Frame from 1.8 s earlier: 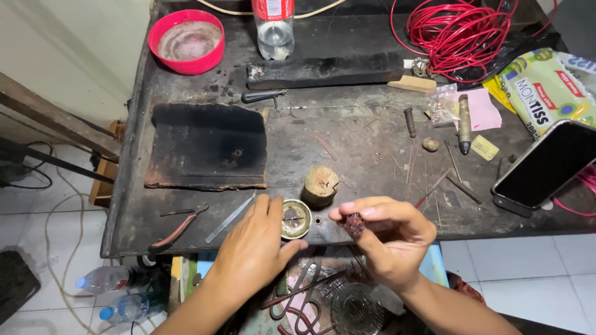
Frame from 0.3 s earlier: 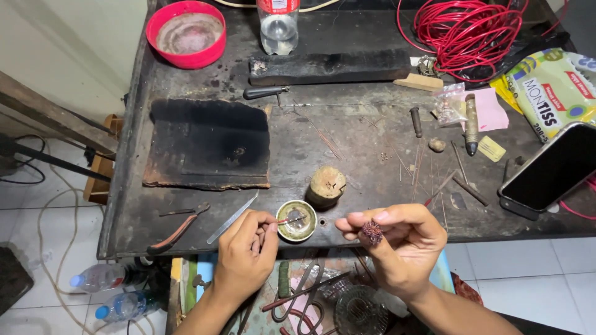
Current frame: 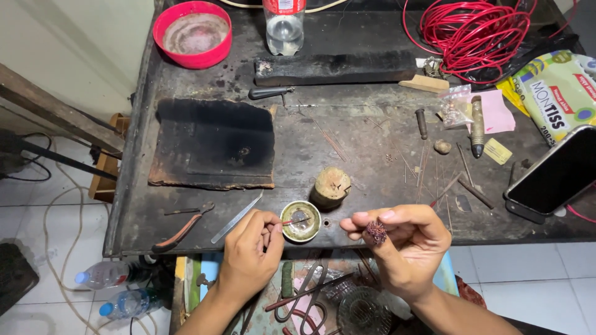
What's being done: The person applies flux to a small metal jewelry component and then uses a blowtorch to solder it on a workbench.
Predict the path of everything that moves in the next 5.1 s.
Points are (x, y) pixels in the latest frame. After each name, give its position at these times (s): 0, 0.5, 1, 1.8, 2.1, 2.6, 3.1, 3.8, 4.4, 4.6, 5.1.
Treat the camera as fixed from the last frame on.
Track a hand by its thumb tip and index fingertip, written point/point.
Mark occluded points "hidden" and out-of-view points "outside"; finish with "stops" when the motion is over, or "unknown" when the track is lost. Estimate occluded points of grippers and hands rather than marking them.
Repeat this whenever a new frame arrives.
small copper filigree jewelry piece: (374, 233) (368, 226) (363, 210) (362, 234) (365, 236) (364, 234) (364, 229) (367, 227) (366, 236) (368, 237) (390, 223)
left hand: (276, 226)/(280, 230) (276, 226)/(279, 231) (276, 227)/(278, 233) (276, 225)/(278, 230) (277, 225)/(279, 229) (276, 225)/(279, 231) (277, 225)/(280, 230) (277, 225)/(279, 229) (276, 220)/(277, 220) stops
right hand: (370, 231)/(384, 222) (370, 226)/(379, 221) (365, 208)/(376, 208) (364, 234)/(372, 229) (368, 239)/(374, 225) (360, 242)/(369, 224) (361, 240)/(369, 223) (377, 238)/(374, 219) (362, 242)/(382, 237) (363, 242)/(383, 238) (381, 229)/(406, 230)

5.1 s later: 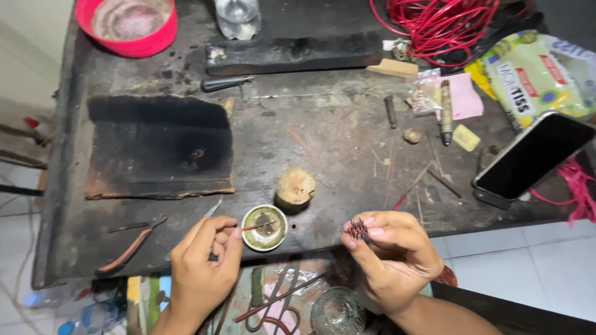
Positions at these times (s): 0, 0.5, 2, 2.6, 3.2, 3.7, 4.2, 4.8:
small copper filigree jewelry piece: (357, 229) (374, 225) (332, 257) (354, 269) (361, 255) (386, 243) (380, 280) (349, 296)
left hand: (235, 229)/(236, 226) (236, 230)/(236, 227) (319, 267)/(320, 267) (344, 269)/(347, 272) (351, 255)/(354, 258) (346, 211)/(340, 213) (360, 273)/(362, 272) (327, 291)/(335, 289)
right hand: (347, 236)/(373, 237) (359, 230)/(388, 237) (337, 262)/(343, 247) (354, 276)/(354, 269) (360, 264)/(368, 239) (383, 254)/(402, 236) (375, 285)/(391, 274) (348, 303)/(371, 279)

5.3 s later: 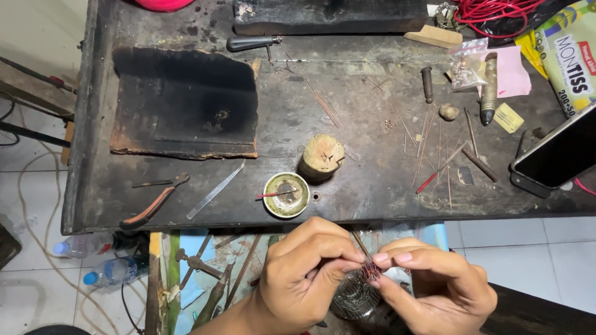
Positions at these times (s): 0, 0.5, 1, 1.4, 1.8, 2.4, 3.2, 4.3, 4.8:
small copper filigree jewelry piece: (370, 270) (373, 265) (379, 215) (385, 212) (379, 227) (378, 214) (369, 225) (370, 212) (381, 201)
left hand: (353, 258)/(361, 256) (352, 255)/(361, 252) (341, 207)/(343, 198) (379, 220)/(383, 214) (371, 231)/(371, 231) (358, 217)/(353, 219) (361, 225)/(361, 233) (346, 239)/(351, 242) (343, 217)/(339, 217)
right hand: (369, 281)/(402, 259) (370, 276)/(398, 255) (386, 226)/(387, 212) (383, 226)/(390, 211) (377, 240)/(392, 236) (382, 224)/(393, 225) (374, 231)/(384, 235) (374, 221)/(381, 222) (384, 208)/(389, 211)

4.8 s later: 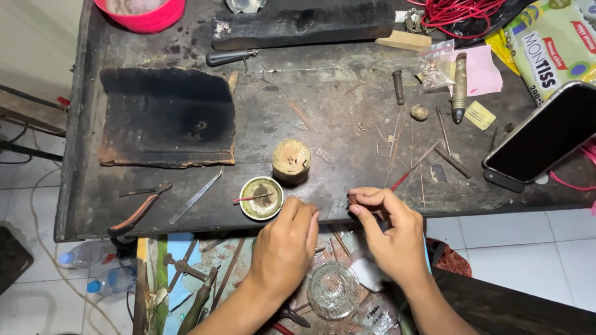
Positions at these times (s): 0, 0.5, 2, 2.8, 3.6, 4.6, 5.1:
small copper filigree jewelry piece: (352, 199) (342, 210) (264, 228) (249, 216) (252, 218) (250, 226) (254, 230)
left hand: (317, 216)/(314, 216) (303, 233)/(304, 220) (256, 241)/(262, 217) (245, 227)/(249, 207) (248, 228)/(251, 210) (250, 237)/(251, 218) (255, 244)/(256, 225)
right hand: (355, 206)/(360, 209) (348, 218)/(352, 217) (374, 164)/(374, 160) (372, 127)/(375, 132) (336, 182)/(340, 182) (312, 227)/(314, 224) (310, 253)/(318, 245)

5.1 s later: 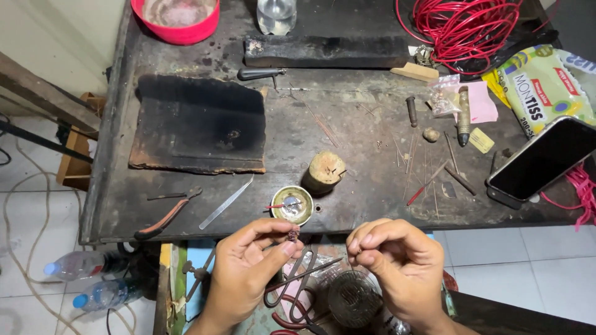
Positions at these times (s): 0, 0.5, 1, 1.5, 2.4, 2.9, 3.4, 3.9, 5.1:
small copper filigree jewelry piece: (292, 235) (298, 239) (299, 239) (298, 238) (303, 243) (316, 255) stops
left hand: (294, 248)/(293, 230) (300, 252)/(297, 234) (300, 251)/(299, 236) (299, 250)/(297, 233) (307, 256)/(302, 238) (315, 266)/(312, 247) (313, 264)/(311, 248) (316, 265)/(314, 250) (312, 259)/(310, 248)
right hand: (361, 253)/(366, 247) (365, 251)/(377, 242) (363, 257)/(369, 257) (367, 254)/(372, 247) (356, 252)/(355, 247) (331, 263)/(333, 258) (331, 268)/(349, 255) (330, 267)/(346, 251) (327, 269)/(354, 252)

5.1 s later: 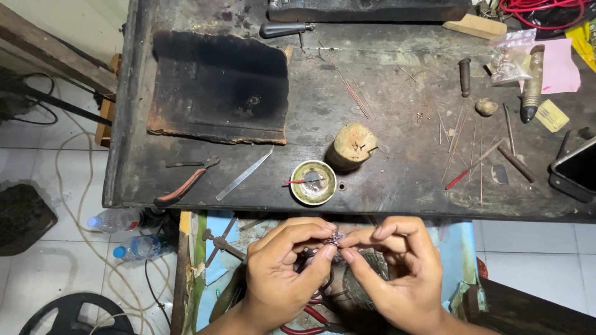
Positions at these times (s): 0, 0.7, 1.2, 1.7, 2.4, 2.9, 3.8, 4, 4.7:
small copper filigree jewelry piece: (335, 238) (339, 239) (338, 237) (338, 236) (339, 238) (334, 237) (317, 225) (316, 223) (312, 222)
left hand: (330, 246)/(329, 233) (335, 247)/(333, 236) (334, 245)/(334, 232) (334, 244)/(333, 238) (335, 246)/(331, 243) (330, 241)/(326, 240) (312, 230)/(310, 229) (309, 229)/(309, 227) (304, 229)/(305, 225)
right hand: (347, 255)/(378, 240) (348, 253)/(378, 242) (349, 248)/(379, 236) (349, 247)/(383, 238) (347, 252)/(381, 249) (351, 242)/(377, 232) (376, 214)/(376, 210) (391, 192)/(386, 194) (384, 154)/(384, 151)

